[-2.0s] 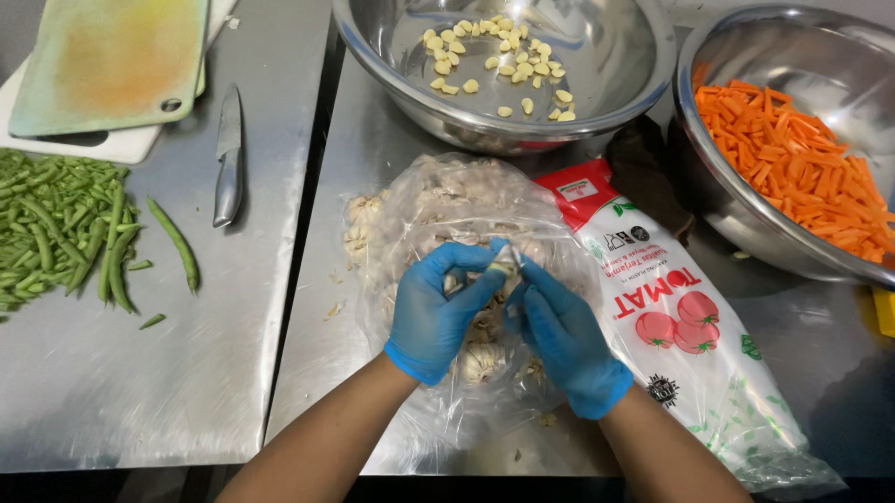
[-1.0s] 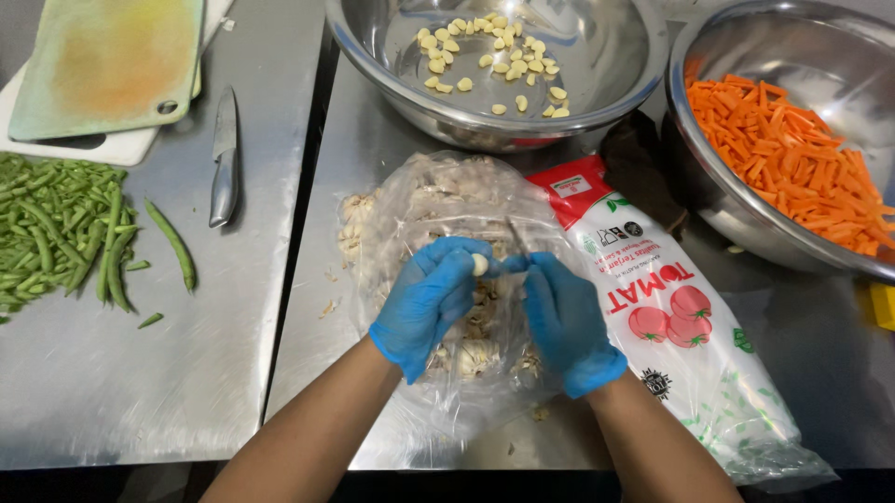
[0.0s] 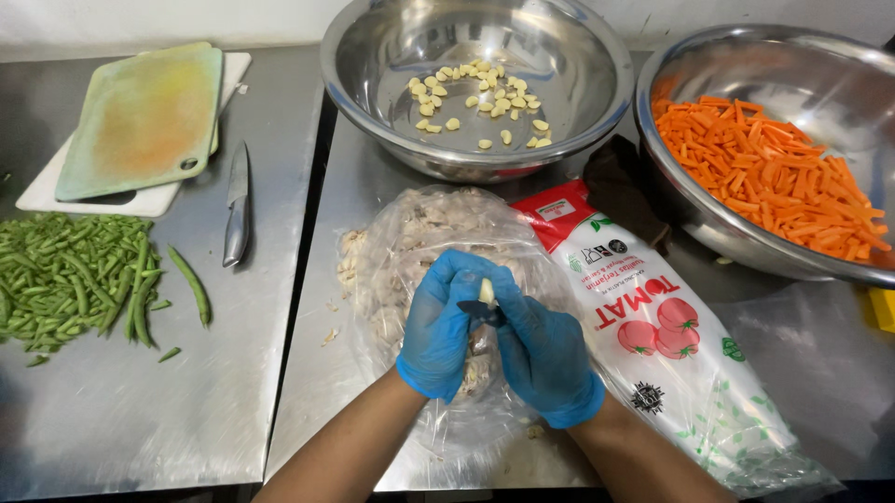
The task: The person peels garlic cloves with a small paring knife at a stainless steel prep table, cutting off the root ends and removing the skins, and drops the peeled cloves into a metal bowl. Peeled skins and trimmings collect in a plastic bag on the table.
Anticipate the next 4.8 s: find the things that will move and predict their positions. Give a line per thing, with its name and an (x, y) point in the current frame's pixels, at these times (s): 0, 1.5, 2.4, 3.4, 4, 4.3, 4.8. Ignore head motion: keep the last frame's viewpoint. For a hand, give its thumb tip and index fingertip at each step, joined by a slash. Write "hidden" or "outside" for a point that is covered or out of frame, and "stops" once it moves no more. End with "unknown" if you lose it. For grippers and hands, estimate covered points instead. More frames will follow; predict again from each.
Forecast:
small paring knife: (484, 312) (488, 306) (483, 313) (503, 313) (512, 310) (504, 309) (500, 318)
garlic clove: (487, 291) (457, 100) hidden hidden hidden hidden hidden
garlic clove: hidden hidden hidden (500, 334) (496, 324) (492, 318) (492, 326)
left hand: (472, 272)/(486, 274) (432, 79)/(456, 96) (475, 318)/(479, 300) (487, 331)/(486, 319) (483, 333)/(482, 314) (488, 333)/(484, 311) (488, 339)/(492, 312)
right hand: (505, 328)/(501, 275) (507, 329)/(500, 325) (501, 329)/(493, 293) (515, 336)/(504, 330) (525, 322)/(510, 328) (516, 325)/(508, 335) (512, 338)/(501, 343)

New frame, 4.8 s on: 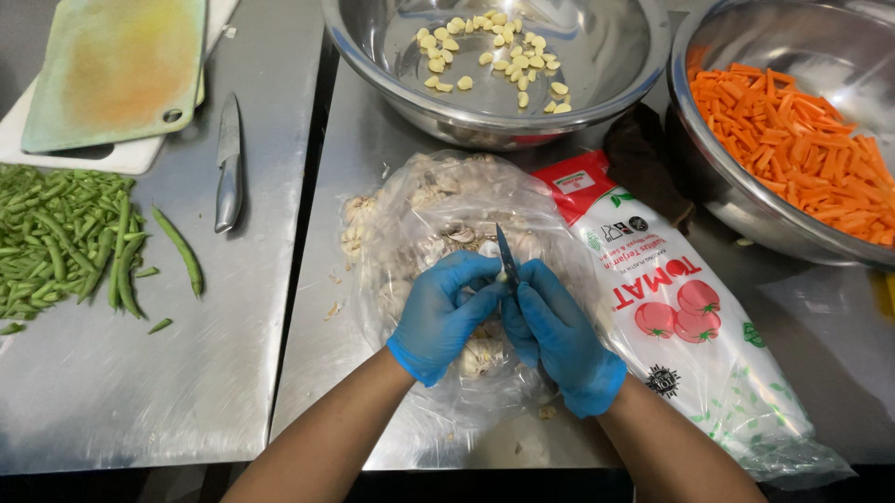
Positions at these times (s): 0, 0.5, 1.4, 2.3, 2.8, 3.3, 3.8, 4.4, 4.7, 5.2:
small paring knife: (510, 271) (511, 275) (490, 278) (495, 283) (493, 278) (485, 280) (488, 276) (501, 264) (483, 248) (482, 255)
garlic clove: (502, 278) (501, 279) (482, 268) (480, 269) (479, 266) (474, 267) (477, 269) (485, 263) (455, 244) (468, 255)
left hand: (496, 293)/(503, 263) (489, 284)/(503, 269) (479, 287)/(485, 266) (478, 283)/(479, 266) (474, 278)/(473, 262) (467, 282)/(466, 265) (476, 284)/(473, 267) (479, 274)/(484, 257) (446, 247)/(461, 232) (459, 249)/(463, 237)
right hand: (523, 292)/(510, 298) (524, 296)/(510, 302) (516, 306)/(501, 245) (512, 303)/(493, 253) (511, 308)/(488, 254) (502, 307)/(482, 255) (506, 303)/(487, 258) (520, 291)/(499, 249) (497, 267)/(476, 220) (494, 281)/(478, 236)

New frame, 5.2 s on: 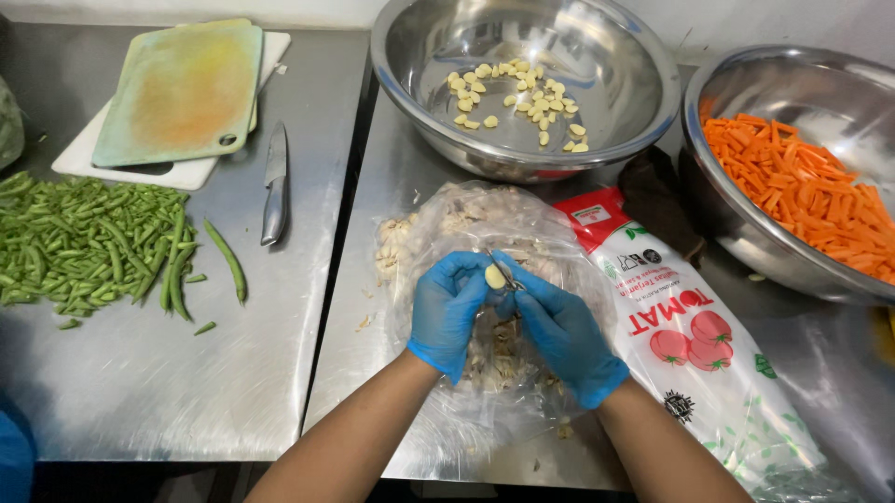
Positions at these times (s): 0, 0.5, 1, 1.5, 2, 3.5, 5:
small paring knife: (506, 277) (512, 279) (537, 285) (540, 278) (506, 277) (571, 242) (518, 288)
garlic clove: (494, 277) (494, 264) (503, 274) (494, 270) (567, 121) hidden hidden
left hand: (486, 271)/(489, 260) (494, 277)/(490, 260) (489, 271)/(501, 266) (486, 272)/(495, 264) (565, 132)/(554, 112) (508, 311)/(498, 303) (510, 294)/(524, 280)
right hand: (517, 300)/(503, 260) (529, 301)/(508, 270) (551, 293)/(519, 278) (550, 283)/(524, 280) (529, 296)/(527, 302) (576, 275)/(565, 238) (521, 322)/(527, 298)

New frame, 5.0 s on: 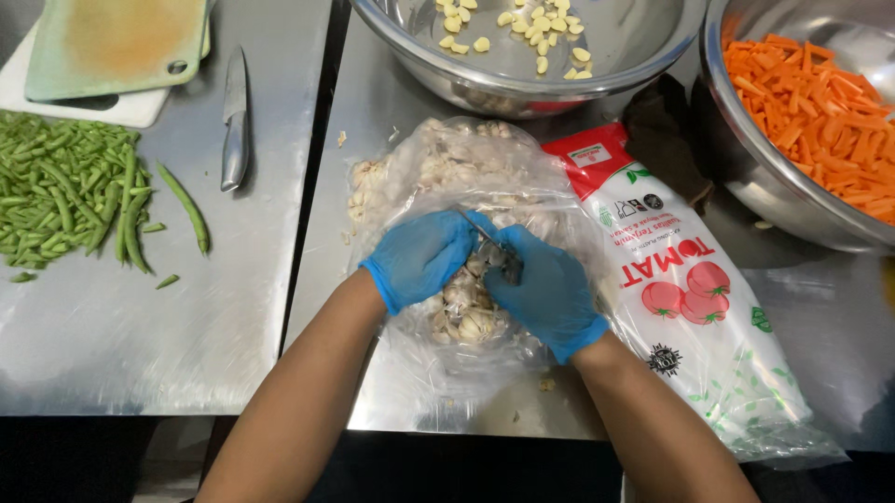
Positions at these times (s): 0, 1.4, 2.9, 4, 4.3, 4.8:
small paring knife: (489, 240) (538, 231) (558, 229) (566, 238) (554, 237) (529, 238)
garlic clove: hidden hidden (520, 236) (515, 234) (506, 227) (492, 230)
cluster of unpeeled garlic cloves: (482, 260) (502, 236) (479, 240) (455, 234) (467, 241) (463, 243)
left hand: (476, 247)/(493, 231) (487, 242)/(492, 211) (492, 242)/(496, 229) (462, 220)/(471, 208) (494, 246)/(499, 220) (490, 235)/(500, 227)
right hand: (492, 275)/(498, 250) (500, 266)/(510, 217) (515, 246)/(511, 218) (503, 258)/(528, 225) (509, 256)/(515, 228) (552, 255)/(526, 203)

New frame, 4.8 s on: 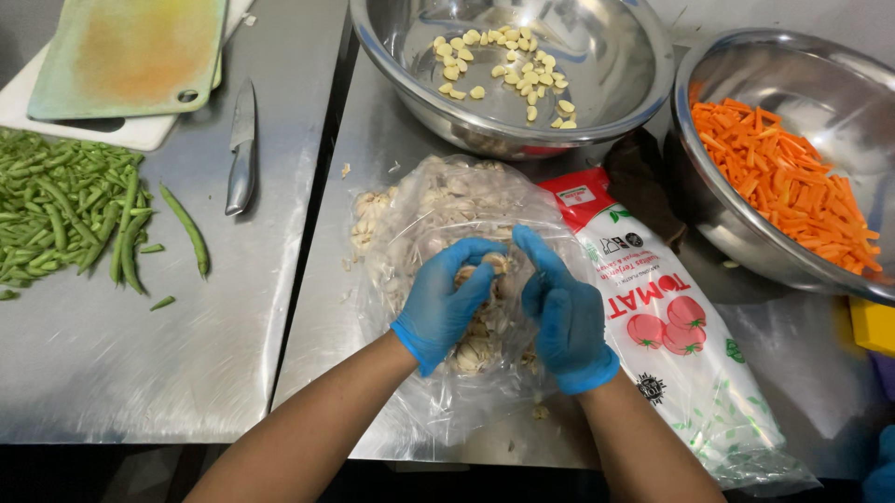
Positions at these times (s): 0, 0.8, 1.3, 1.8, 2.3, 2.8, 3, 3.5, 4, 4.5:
small paring knife: (527, 271) (488, 272) (460, 285) (475, 271) (497, 257) (510, 261) (520, 251) (549, 237) (540, 251) (522, 252)
garlic clove: (494, 263) (497, 267) (469, 284) (483, 282) (499, 280) (515, 279) (512, 278) (522, 253) (512, 263) (485, 246)
cluster of unpeeled garlic cloves: (466, 274) hidden hidden hidden hidden hidden hidden hidden (484, 281) (448, 263)
left hand: (491, 267)/(500, 259) (491, 283)/(495, 295) (460, 289)/(467, 287) (487, 306)/(477, 317) (507, 291)/(506, 289) (508, 289)/(513, 303) (513, 278)/(510, 300) (514, 273)/(508, 259) (511, 288)/(514, 260) (478, 255)/(483, 239)
right hand: (552, 287)/(526, 238) (507, 290)/(499, 255) (481, 309)/(479, 263) (496, 292)/(496, 266) (509, 280)/(508, 267) (524, 279)/(514, 263) (534, 269)/(510, 266) (555, 246)/(541, 270) (553, 265)/(523, 262) (552, 259)/(548, 229)

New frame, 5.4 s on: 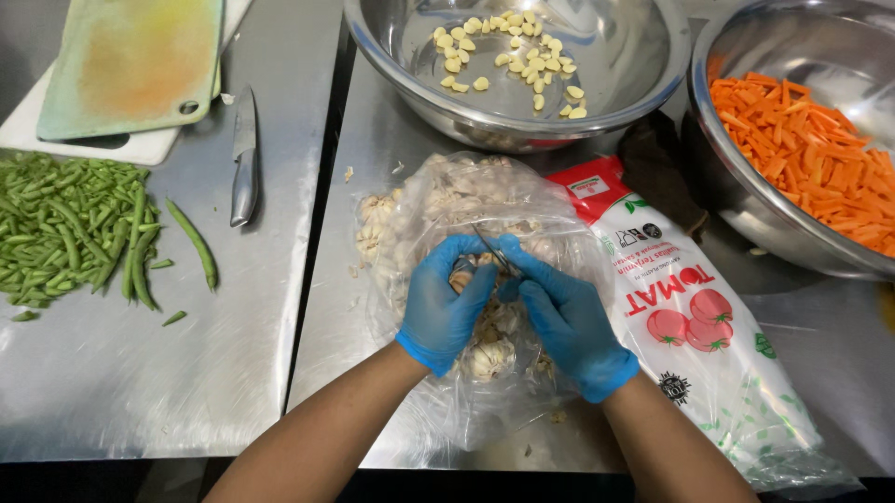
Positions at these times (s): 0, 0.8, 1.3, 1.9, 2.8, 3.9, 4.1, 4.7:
small paring knife: (499, 258) (516, 263) (511, 267) (519, 264) (536, 246) (531, 237) (529, 237) (539, 250)
garlic clove: (488, 260) (496, 249) (492, 249) (498, 253) (520, 239) (488, 238) (517, 140) hidden
cluster of unpeeled garlic cloves: (461, 275) (455, 269) (449, 266) (450, 264) (467, 269) (442, 250) (458, 151) (481, 282)
left hand: (492, 267)/(494, 251) (489, 255)/(495, 237) (487, 253)/(493, 235) (485, 253)/(496, 237) (477, 257)/(485, 254) (479, 241)/(483, 233) (502, 144)/(509, 144) (498, 250)/(513, 245)
right hand: (526, 290)/(511, 247) (533, 277)/(510, 245) (533, 277)/(503, 247) (544, 274)/(509, 257) (550, 266)/(525, 239) (543, 267)/(516, 257) (540, 268)/(512, 264) (557, 270)/(545, 228)

